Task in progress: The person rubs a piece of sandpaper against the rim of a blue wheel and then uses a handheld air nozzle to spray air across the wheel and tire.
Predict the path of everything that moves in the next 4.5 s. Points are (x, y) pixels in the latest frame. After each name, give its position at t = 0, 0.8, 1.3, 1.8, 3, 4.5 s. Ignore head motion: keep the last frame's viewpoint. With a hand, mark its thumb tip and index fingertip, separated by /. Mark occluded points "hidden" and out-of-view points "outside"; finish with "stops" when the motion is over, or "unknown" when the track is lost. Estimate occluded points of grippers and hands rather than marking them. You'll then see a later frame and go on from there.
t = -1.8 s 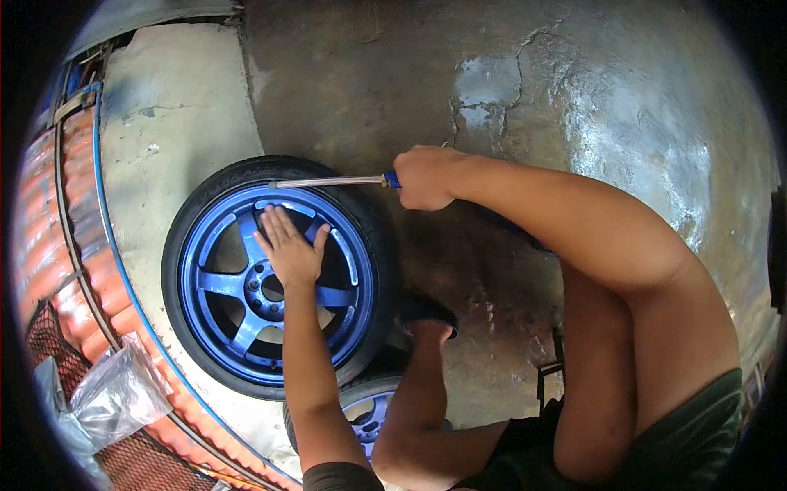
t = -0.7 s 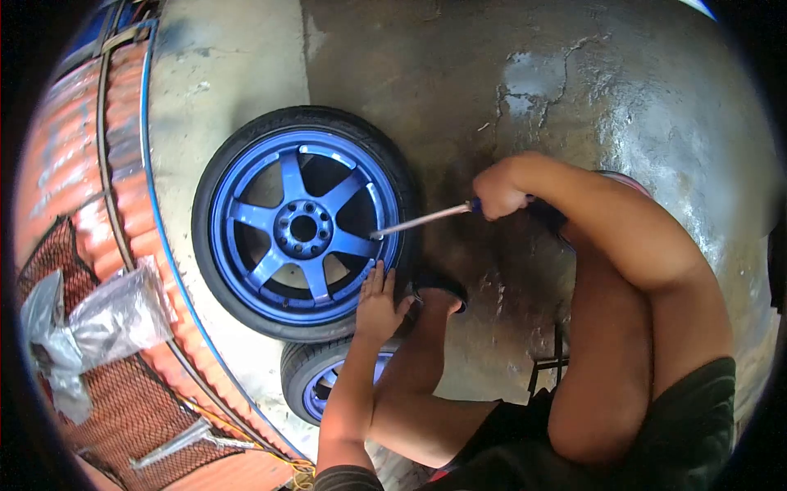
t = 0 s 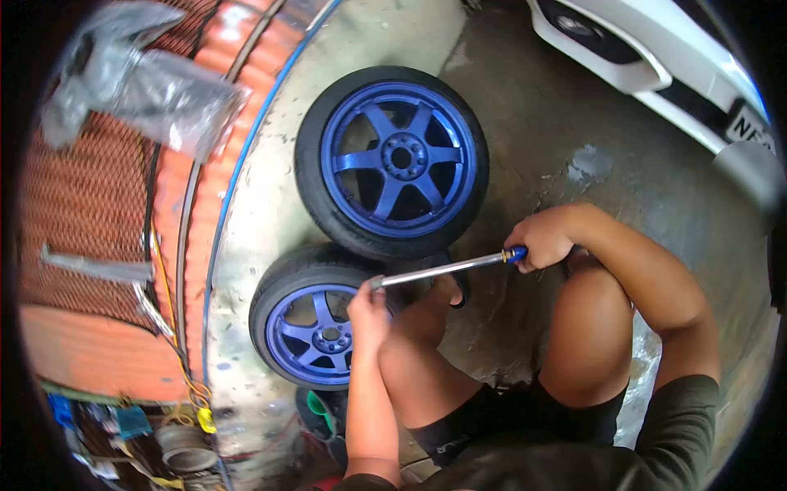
air nozzle with long metal wand and blue handle: (461, 265) (515, 249) (557, 258) (527, 257) (417, 392) (426, 406)
left hand: (383, 287)/(383, 279) (356, 417)/(351, 420) (330, 435)/(321, 433) (326, 437)/(320, 438) (379, 270)/(385, 252) (375, 293)/(381, 283)
right hand: (523, 270)/(520, 262) (559, 268)/(549, 262) (575, 275)/(564, 265) (541, 271)/(528, 262) (448, 373)/(438, 366) (473, 385)/(463, 381)

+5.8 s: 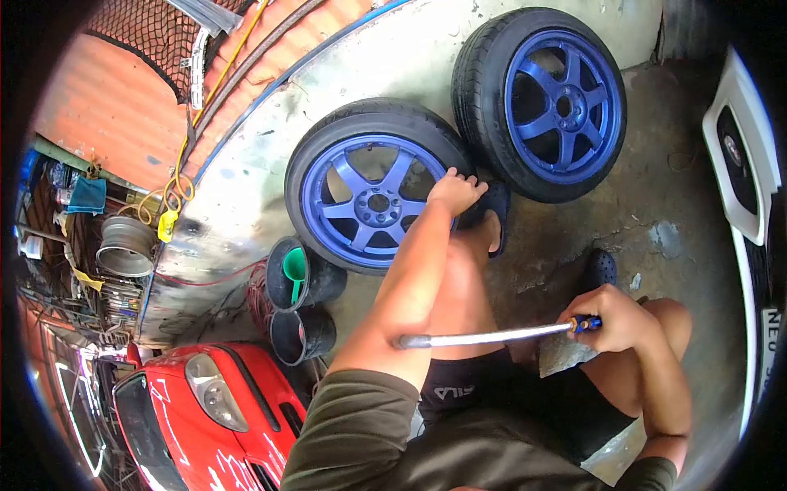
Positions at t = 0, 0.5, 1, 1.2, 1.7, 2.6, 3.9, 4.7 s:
air nozzle with long metal wand and blue handle: (510, 334) (513, 331) (518, 310) (535, 286) (601, 244) (626, 204) stops
piece of dark sandpaper: (491, 196) (491, 196) (490, 198) (481, 191) (574, 172) (610, 119) (607, 124) (601, 124)
left hand: (468, 192)/(477, 186) (467, 194)/(477, 188) (466, 192)/(478, 184) (463, 180)/(474, 167) (565, 159)/(566, 163) (513, 62)/(496, 39) (520, 67)/(500, 41) (517, 68)/(499, 39)
right hand: (574, 337)/(567, 328) (579, 336)/(571, 327) (576, 324)/(571, 315) (593, 305)/(586, 297) (616, 291)/(615, 280) (613, 118)/(619, 118) (604, 121)/(606, 105) (604, 134)/(604, 118)

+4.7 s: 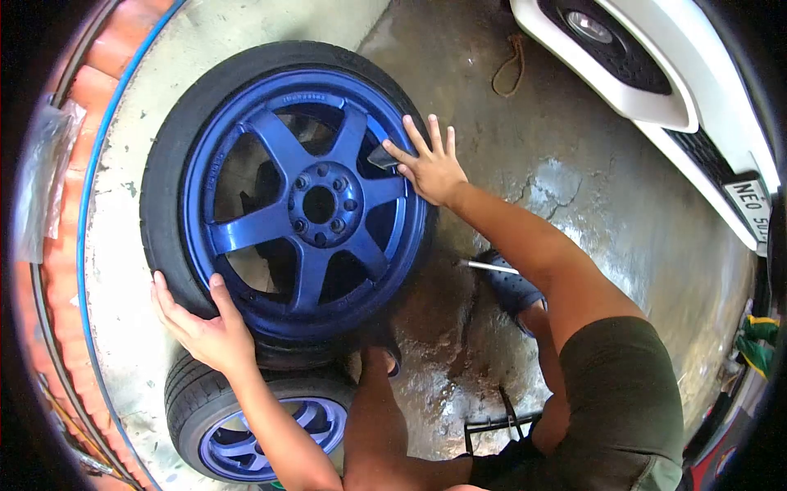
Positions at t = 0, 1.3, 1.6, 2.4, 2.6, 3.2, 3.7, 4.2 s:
piece of dark sandpaper: (385, 157) (387, 137) (397, 159) (392, 150) (384, 135) (397, 169) (446, 381) (508, 393)
left hand: (209, 275)/(155, 274) (212, 277)/(157, 274) (211, 277)/(157, 276) (212, 278)/(158, 276) (211, 279)/(158, 277) (211, 279)/(157, 278) (440, 390)/(432, 368) (489, 412)/(485, 397)
right hand: (399, 166)/(384, 143) (397, 139)/(388, 129) (407, 160)/(398, 147) (405, 148)/(393, 136) (394, 137)/(386, 124) (407, 165)/(398, 156) (480, 346)/(428, 305) (552, 308)/(545, 288)

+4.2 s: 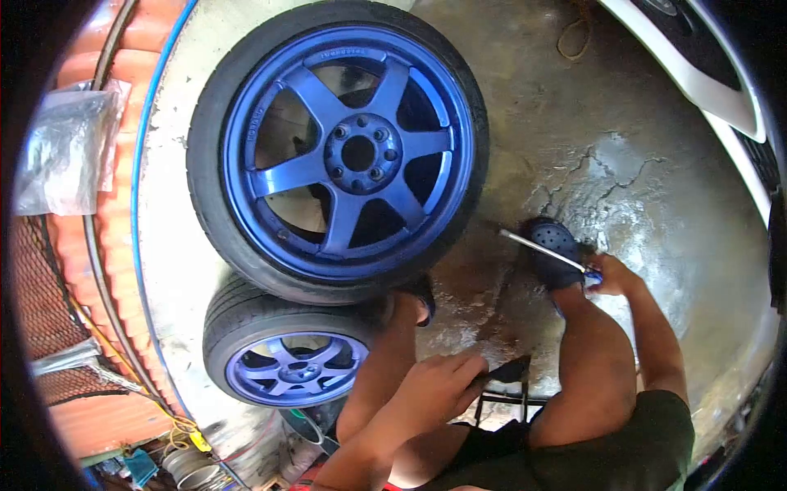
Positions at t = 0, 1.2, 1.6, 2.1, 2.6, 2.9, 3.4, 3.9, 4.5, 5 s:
air nozzle with long metal wand and blue handle: (553, 255) (508, 150) (505, 137) (521, 150) (522, 185) (515, 175) (508, 170) (494, 137) (491, 137) (519, 146)
left hand: (482, 386)/(482, 370) (475, 386)/(481, 366) (469, 394)/(480, 371) stops
right hand: (588, 293)/(587, 271) (540, 202)/(540, 182) (533, 189)/(537, 175) (547, 203)/(552, 196) (549, 235)/(554, 224) (544, 225)/(548, 216) (536, 218)/(543, 211) (524, 189)/(531, 183) (524, 185)/(529, 174) (550, 197)/(556, 186)

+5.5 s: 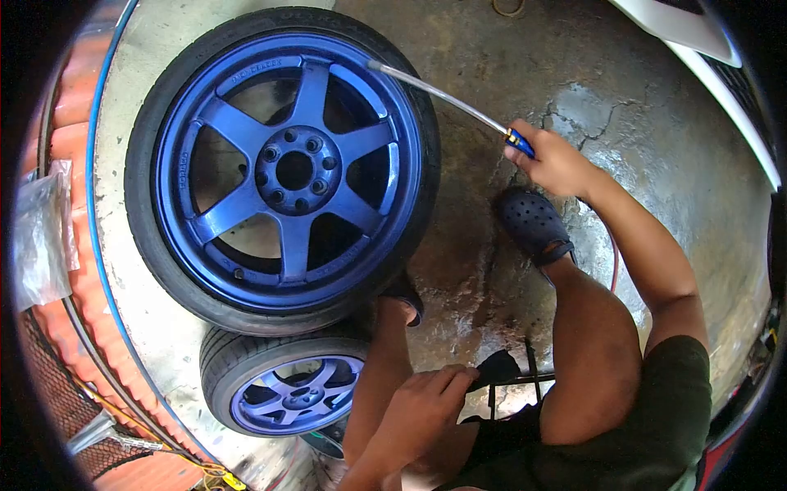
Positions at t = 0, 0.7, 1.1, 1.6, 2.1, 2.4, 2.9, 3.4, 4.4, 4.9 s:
air nozzle with long metal wand and blue handle: (459, 103) (457, 113) (478, 144) (477, 139) (467, 116) (450, 99) (471, 131) (478, 140) (503, 124) (504, 114)
piece of dark sandpaper: (494, 369) (497, 373) (494, 370) (491, 370) (485, 364) (487, 363) (481, 367) (310, 371) hidden hidden
left hand: (458, 397)/(473, 375) (458, 399)/(471, 374) (458, 399)/(470, 376) (467, 397)/(472, 379) (467, 395)/(471, 377) (465, 396)/(471, 378) (459, 400)/(468, 377) (301, 380)/(247, 364) (324, 467)/(327, 462) (339, 448)/(342, 445)
right hand: (507, 153)/(514, 142) (513, 150)/(514, 137) (530, 182)/(534, 169) (530, 182)/(532, 167) (521, 158)/(524, 144) (507, 145)/(510, 129) (524, 176)/(526, 157) (531, 185)/(530, 163) (547, 174)/(548, 148) (553, 176)/(554, 151)

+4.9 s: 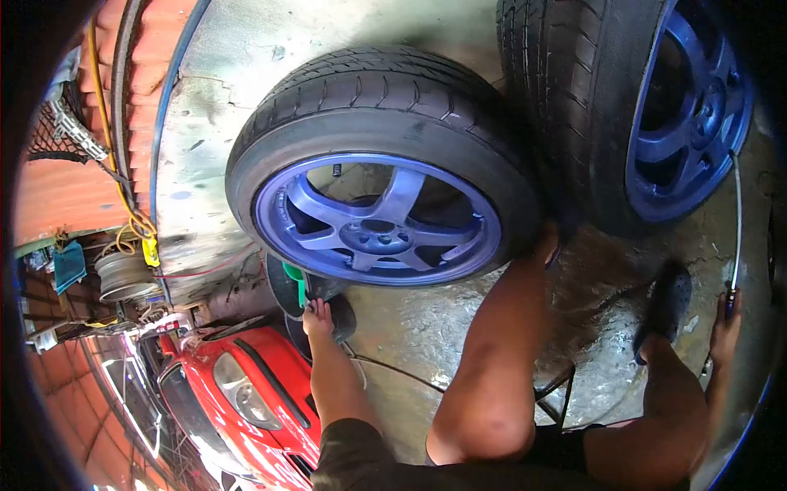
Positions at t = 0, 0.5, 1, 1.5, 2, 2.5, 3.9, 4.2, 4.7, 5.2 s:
air nozzle with long metal wand and blue handle: (739, 239) (741, 276) (617, 331) (562, 310) (560, 299) (550, 304) (483, 303) (518, 304) (555, 297) (599, 245)
left hand: (303, 307)/(306, 303) (209, 318)/(213, 309) unknown
right hand: (725, 300)/(732, 288) (720, 337)/(724, 326) (646, 392)/(659, 360) (598, 354)/(609, 327) (601, 332)/(608, 310) (602, 338)/(602, 316) (529, 331)/(532, 307) (560, 342)/(563, 306) (604, 342)/(613, 307) (647, 329)/(647, 297)

